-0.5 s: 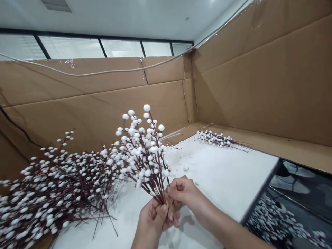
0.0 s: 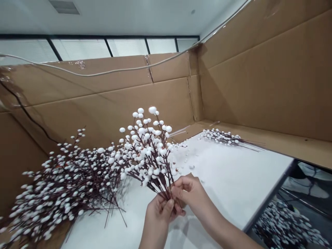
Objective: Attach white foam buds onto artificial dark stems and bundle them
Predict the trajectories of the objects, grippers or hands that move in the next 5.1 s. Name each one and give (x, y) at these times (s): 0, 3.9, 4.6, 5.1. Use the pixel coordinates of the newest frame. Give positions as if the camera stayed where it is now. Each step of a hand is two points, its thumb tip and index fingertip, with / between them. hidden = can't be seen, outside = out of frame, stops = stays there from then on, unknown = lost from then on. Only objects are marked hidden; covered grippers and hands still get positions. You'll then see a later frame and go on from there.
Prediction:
dark stem with white buds: hidden (226, 137) (232, 121) (191, 139)
right hand: (170, 185)/(175, 192) (240, 146)/(242, 148) (231, 138)/(236, 143) (191, 171)/(194, 174)

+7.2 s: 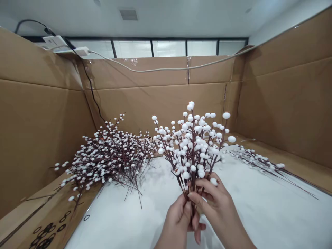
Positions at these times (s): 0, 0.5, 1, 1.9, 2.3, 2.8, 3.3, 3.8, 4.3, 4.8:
bouquet of white-bud stems: (192, 154) (195, 149) (184, 153) (173, 154) (172, 152) (168, 150) (164, 160) (165, 158) (160, 154) (160, 153)
left hand: (192, 198)/(200, 202) (198, 205)/(205, 202) (199, 195)/(196, 213) (191, 187)/(193, 200) (193, 189)/(193, 200) (191, 192)/(192, 204) (187, 187)/(190, 198) (188, 189)/(192, 202) (189, 190)/(192, 203) (193, 196)/(190, 204)
right hand: (192, 191)/(189, 191) (195, 187)/(194, 186) (190, 185)/(185, 182) (197, 205)/(200, 213) (202, 203)/(204, 216) (201, 203)/(205, 218) (194, 203)/(192, 192) (197, 203)/(193, 194) (192, 208)/(191, 190) (193, 209)/(190, 192)

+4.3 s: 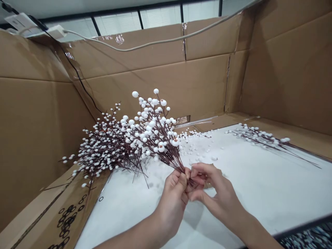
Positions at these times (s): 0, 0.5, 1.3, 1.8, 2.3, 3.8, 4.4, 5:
bouquet of white-bud stems: (158, 138) (159, 137) (169, 140) (181, 144) (177, 143) (177, 143) (185, 146) (189, 144)
dark stem with white buds: hidden hidden (264, 129) (196, 133) hidden hidden hidden hidden
dark stem with white buds: hidden hidden hidden hidden hidden (229, 126) (223, 141) (222, 140)
left hand: (190, 170)/(194, 182) (195, 175)/(192, 182) (193, 169)/(189, 178) (201, 180)/(202, 184) (200, 179)/(200, 179) (201, 178)/(200, 185) (205, 186)/(206, 190) (205, 188)/(207, 191)
right hand: (194, 185)/(193, 169) (195, 186)/(191, 172) (279, 151)/(278, 152) (193, 174)/(201, 179) (194, 172)/(199, 176) (233, 171)/(236, 178) (203, 175)/(207, 181) (206, 179)/(204, 184)

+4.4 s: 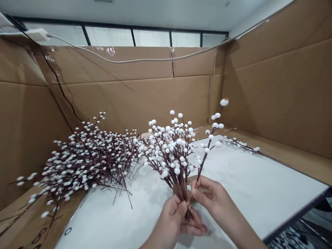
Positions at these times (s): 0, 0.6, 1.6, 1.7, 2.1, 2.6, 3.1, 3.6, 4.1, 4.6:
bouquet of white-bud stems: (172, 158) (176, 156) (177, 153) (177, 152) (173, 150) (169, 151) (175, 158) (173, 159) stops
pair of white-bud stems: (241, 145) (241, 145) (241, 145) (241, 145) (245, 148) (277, 126) (199, 137) (180, 142) (199, 141) (201, 139)
left hand: (191, 200)/(193, 203) (191, 203)/(193, 204) (194, 205)/(193, 214) (192, 204)/(191, 214) (187, 192)/(187, 202) (182, 186)/(183, 197) (191, 196)/(194, 192) (192, 197)/(190, 203) (189, 195)/(191, 198) (191, 198)/(192, 203)
right hand: (189, 188)/(193, 194) (192, 192)/(190, 197) (197, 193)/(200, 198) (213, 175)/(215, 182) (260, 154)/(264, 157) (274, 154)/(269, 165) (185, 187)/(187, 190) (181, 185)/(181, 188) (191, 185)/(187, 179) (191, 194)/(191, 191)

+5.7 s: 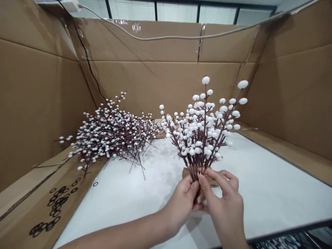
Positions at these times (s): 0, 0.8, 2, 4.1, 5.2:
bouquet of white-bud stems: (196, 142) (198, 130) (178, 130) (74, 119) (145, 146)
black rubber band: hidden hidden hidden (103, 182) (169, 193)
left hand: (205, 176)/(207, 180) (205, 181)/(207, 176) (195, 164)/(190, 171) (85, 179)/(93, 176) (167, 200)/(163, 200)
right hand: (202, 177)/(201, 173) (201, 173)/(197, 169) (202, 179)/(197, 175) (105, 173)/(107, 171) (168, 185)/(173, 200)

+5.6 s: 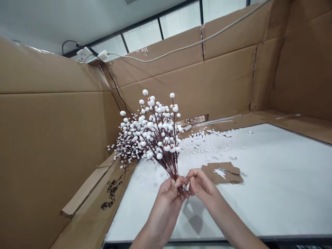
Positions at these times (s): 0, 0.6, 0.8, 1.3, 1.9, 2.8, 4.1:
bouquet of white-bud stems: (161, 140) (155, 138) (159, 135) (165, 141) (171, 137) (177, 135) (187, 138)
black rubber band: (186, 185) (186, 185) (190, 188) (195, 188) (200, 184) (207, 195) (226, 199)
left hand: (183, 180)/(181, 187) (183, 176)/(185, 185) (186, 178)/(188, 188) (189, 178)/(191, 189) (196, 175)/(195, 185) (203, 178)/(202, 191) (217, 184)/(211, 196)
right hand: (189, 178)/(189, 182) (189, 180)/(184, 180) (190, 179)/(187, 185) (200, 179)/(200, 189) (205, 172)/(206, 186) (209, 194)/(211, 196) (246, 192)/(238, 211)

